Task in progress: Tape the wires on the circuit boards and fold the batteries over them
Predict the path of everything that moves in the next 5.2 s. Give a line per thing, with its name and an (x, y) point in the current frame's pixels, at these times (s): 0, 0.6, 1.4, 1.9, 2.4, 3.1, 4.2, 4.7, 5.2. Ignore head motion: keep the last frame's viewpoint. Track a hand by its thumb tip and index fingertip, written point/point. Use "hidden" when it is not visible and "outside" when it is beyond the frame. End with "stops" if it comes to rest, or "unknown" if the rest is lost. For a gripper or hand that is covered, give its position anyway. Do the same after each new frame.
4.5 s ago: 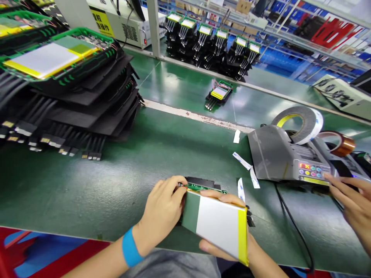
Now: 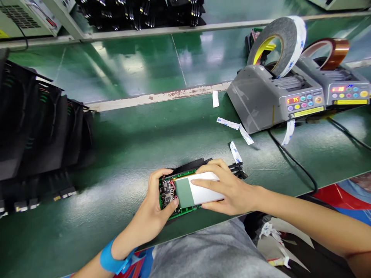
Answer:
green case with circuit board: (190, 193) (190, 194) (190, 196) (191, 194) (190, 194) (181, 195) (188, 196) (187, 194) (187, 193)
silver battery with yellow edge: (200, 189) (201, 191) (199, 190) (195, 192) (194, 191) (189, 192) (195, 190) (192, 190) (192, 190)
left hand: (175, 195)/(171, 172) (169, 200)/(169, 186) (172, 208)/(171, 195) (182, 215)/(172, 177) (185, 217)/(169, 175) (176, 206)/(160, 168) (173, 206)/(174, 185) unknown
right hand: (205, 205)/(194, 183) (205, 205)/(194, 184) (203, 205)/(193, 184) (200, 206)/(189, 186) (196, 205)/(183, 186) (166, 188)/(170, 178) (191, 183)/(181, 177) (347, 115)/(333, 121) (285, 126)/(287, 130)

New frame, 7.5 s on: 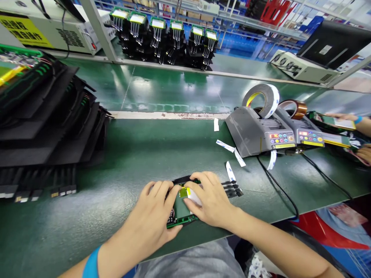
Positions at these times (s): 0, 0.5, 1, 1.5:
right hand: (186, 198)/(185, 187) (187, 201)/(180, 190) (185, 201)/(183, 189) (195, 218)/(187, 182)

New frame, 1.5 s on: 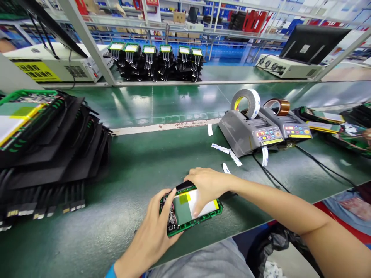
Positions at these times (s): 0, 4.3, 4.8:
green case with circuit board: (190, 208) (16, 121) (16, 121)
silver battery with yellow edge: (196, 205) (7, 122) (7, 122)
amber tape piece: (184, 198) (20, 112) (20, 112)
green case with circuit board: hidden (120, 98) (148, 130)
silver battery with yellow edge: hidden (116, 101) (153, 134)
right hand: (195, 219)/(187, 186) (123, 99)/(132, 101) (150, 130)/(154, 125)

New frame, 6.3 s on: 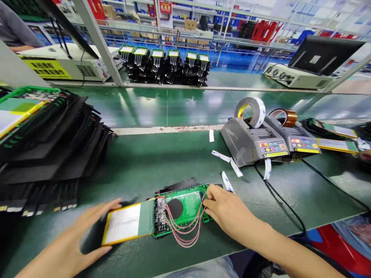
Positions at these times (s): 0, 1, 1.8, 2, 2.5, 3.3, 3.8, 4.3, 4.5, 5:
white-backed tape strip: (267, 169) (267, 169) (267, 169) (267, 169) (267, 169) (268, 166) (203, 224) (191, 214) (191, 213) (188, 204)
left hand: (112, 235)/(121, 202) (191, 181)/(190, 191) (160, 229)/(185, 222) (162, 224)/(184, 224) (174, 234)/(185, 228) unknown
right hand: (208, 209)/(209, 213) (211, 205)/(208, 208) (213, 226)/(209, 218) (212, 224)/(212, 219) (208, 225)/(211, 218) (278, 167)/(275, 166) (207, 228)/(209, 220) (190, 216)/(184, 208) (188, 217)/(183, 208) (187, 217)/(183, 209)

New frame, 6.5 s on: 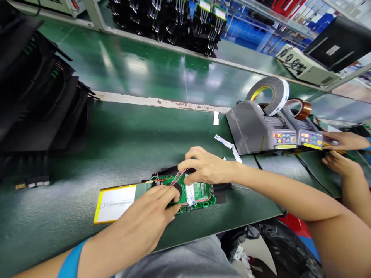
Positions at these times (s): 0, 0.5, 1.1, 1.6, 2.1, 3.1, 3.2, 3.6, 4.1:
green case with circuit board: (184, 192) (184, 193) (185, 193) (189, 197) (190, 197) (193, 194) (197, 193) (193, 193) (192, 192)
white-backed tape strip: (190, 193) (190, 196) (192, 194) (194, 200) (195, 199) (228, 153) stops
left hand: (169, 211)/(175, 219) (168, 212)/(177, 215) (172, 213)/(187, 208) (170, 215)/(185, 216) (172, 215)/(185, 217) (191, 222)/(201, 204) (196, 203)/(205, 179) (181, 183)/(180, 183) (174, 186)/(191, 181)
right hand: (187, 180)/(187, 184) (188, 184)/(187, 183) (191, 179)/(189, 181) (202, 186)/(198, 188) (201, 185)/(196, 185) (227, 181)/(228, 161) (214, 191)/(213, 166) (211, 180)/(204, 167) (211, 173)/(204, 168)

